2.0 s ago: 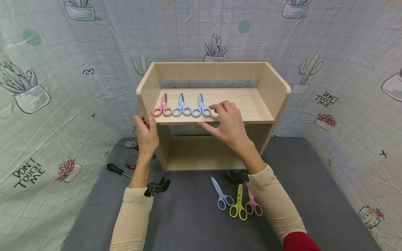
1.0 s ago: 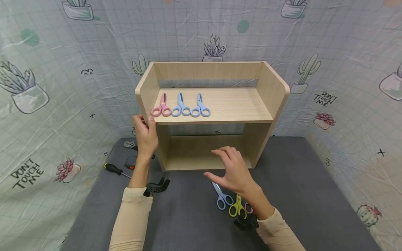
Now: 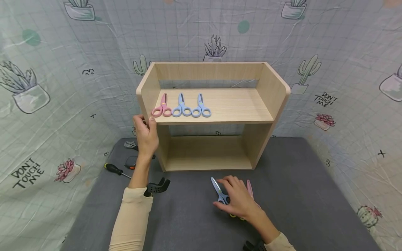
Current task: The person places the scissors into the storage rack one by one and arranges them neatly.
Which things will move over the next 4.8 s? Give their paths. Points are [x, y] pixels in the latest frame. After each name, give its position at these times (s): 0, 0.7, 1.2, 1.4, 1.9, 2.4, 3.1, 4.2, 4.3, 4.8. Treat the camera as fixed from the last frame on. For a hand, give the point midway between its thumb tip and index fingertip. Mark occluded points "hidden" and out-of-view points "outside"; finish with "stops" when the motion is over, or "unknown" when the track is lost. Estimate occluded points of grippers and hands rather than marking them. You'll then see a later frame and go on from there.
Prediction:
blue scissors: [221, 195] [221, 195] [221, 194] [221, 194] [221, 193] [223, 193] [222, 192] [217, 186] [217, 184] [219, 167]
right hand: [214, 193] [220, 201] [221, 204] [222, 203] [220, 203] [222, 202] [222, 200] [218, 196] [218, 194] [219, 177]

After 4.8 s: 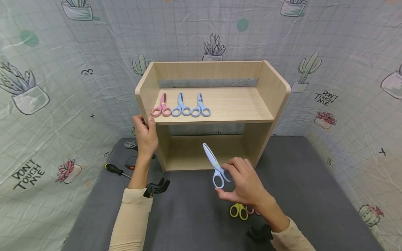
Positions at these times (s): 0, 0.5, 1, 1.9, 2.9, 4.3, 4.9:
blue scissors: [218, 168] [219, 145] [220, 129] [223, 111] [219, 106] stops
right hand: [218, 178] [219, 155] [221, 139] [222, 121] [218, 111] [223, 108] [228, 119]

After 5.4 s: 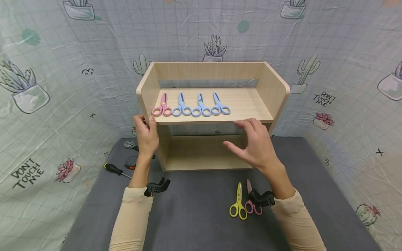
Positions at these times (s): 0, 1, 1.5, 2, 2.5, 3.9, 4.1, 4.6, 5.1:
yellow scissors: [239, 203] [239, 203] [239, 203] [239, 203] [239, 203] [236, 202] [235, 202] [231, 202] [228, 201]
right hand: [230, 135] [230, 163] [231, 175] [229, 188] [230, 198] [232, 208] [231, 208] [228, 209] [226, 208]

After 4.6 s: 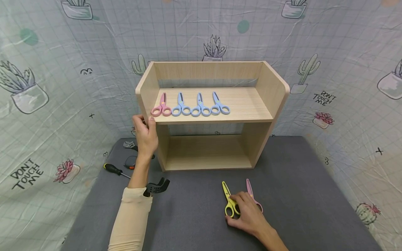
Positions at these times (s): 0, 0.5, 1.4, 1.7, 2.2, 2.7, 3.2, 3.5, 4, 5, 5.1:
yellow scissors: [231, 202] [228, 201] [225, 199] [225, 195] [231, 168] [240, 135] [241, 110] [241, 106] [240, 104] [237, 105] [237, 105]
right hand: [227, 209] [226, 208] [223, 208] [223, 204] [230, 178] [238, 143] [240, 118] [239, 112] [238, 108] [236, 105] [236, 105]

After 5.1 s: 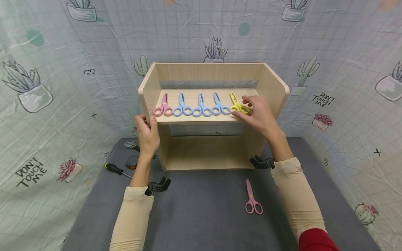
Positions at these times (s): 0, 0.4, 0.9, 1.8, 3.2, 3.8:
right hand: [237, 105] [240, 108] [245, 116] [251, 147] [245, 189] [245, 200]

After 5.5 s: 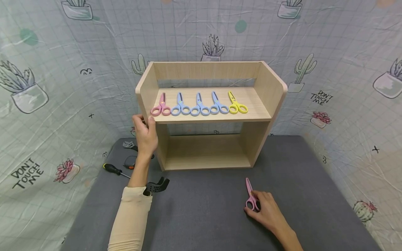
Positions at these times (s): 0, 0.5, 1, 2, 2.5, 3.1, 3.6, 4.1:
pink scissors: [251, 197] [251, 196] [250, 195] [239, 194] [235, 193] [242, 163] [251, 133] [253, 116]
right hand: [248, 202] [247, 202] [247, 201] [236, 201] [232, 199] [240, 171] [248, 142] [250, 124]

